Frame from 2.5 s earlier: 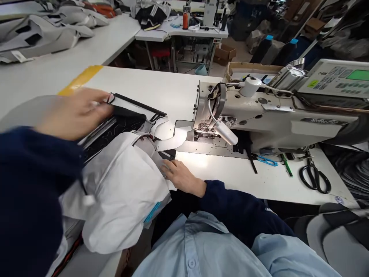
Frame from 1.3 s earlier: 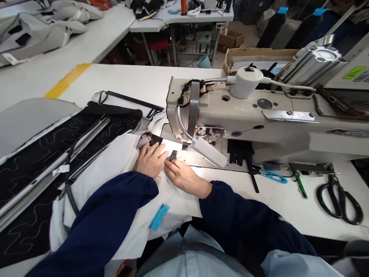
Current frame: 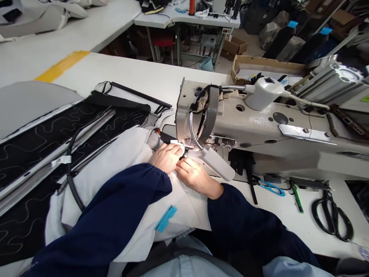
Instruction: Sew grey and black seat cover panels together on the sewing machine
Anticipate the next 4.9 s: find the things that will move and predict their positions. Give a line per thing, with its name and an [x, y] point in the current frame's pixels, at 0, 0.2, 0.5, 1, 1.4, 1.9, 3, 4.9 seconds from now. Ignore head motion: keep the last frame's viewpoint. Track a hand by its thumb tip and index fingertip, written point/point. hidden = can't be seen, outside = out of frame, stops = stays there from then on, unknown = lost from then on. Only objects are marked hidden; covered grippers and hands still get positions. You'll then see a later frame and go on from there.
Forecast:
grey and black seat cover: [98, 158] [100, 156] [102, 154] [103, 155] [99, 154] [99, 154] [104, 150] [101, 151]
left hand: [177, 154]/[180, 153] [182, 154]/[182, 155] [182, 154]/[182, 155] [179, 156]/[182, 158] [179, 159]/[181, 161] [176, 148]/[182, 150] [178, 149]/[183, 152] [182, 154]/[185, 155]
right hand: [178, 171]/[173, 170] [182, 173]/[176, 171] [182, 174]/[176, 171] [180, 176]/[175, 172] [181, 174]/[178, 174] [182, 170]/[179, 168] [183, 166]/[178, 160] unknown

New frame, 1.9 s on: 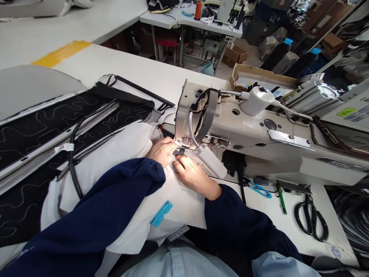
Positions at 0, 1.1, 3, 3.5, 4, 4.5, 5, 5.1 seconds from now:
grey and black seat cover: [95, 146] [100, 143] [96, 144] [52, 166] [51, 172] [71, 150] [90, 140] [91, 140]
left hand: [173, 147]/[178, 149] [175, 148]/[179, 151] [177, 153]/[181, 154] [108, 156]/[119, 126] [111, 207]/[112, 174] [178, 173]/[176, 177] [169, 153]/[170, 152] [170, 151]/[173, 150]
right hand: [176, 169]/[174, 166] [178, 164]/[174, 158] unknown

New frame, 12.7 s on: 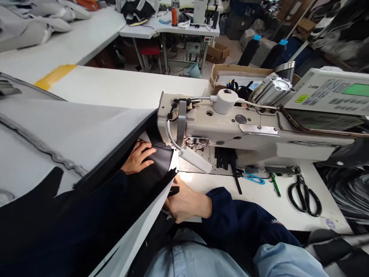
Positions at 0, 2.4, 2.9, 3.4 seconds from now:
grey and black seat cover: [81, 165] [99, 158] [98, 160] [94, 163]
left hand: [152, 158]/[156, 151] [168, 159]/[171, 160] [168, 152]/[169, 158] [161, 186]/[171, 179]

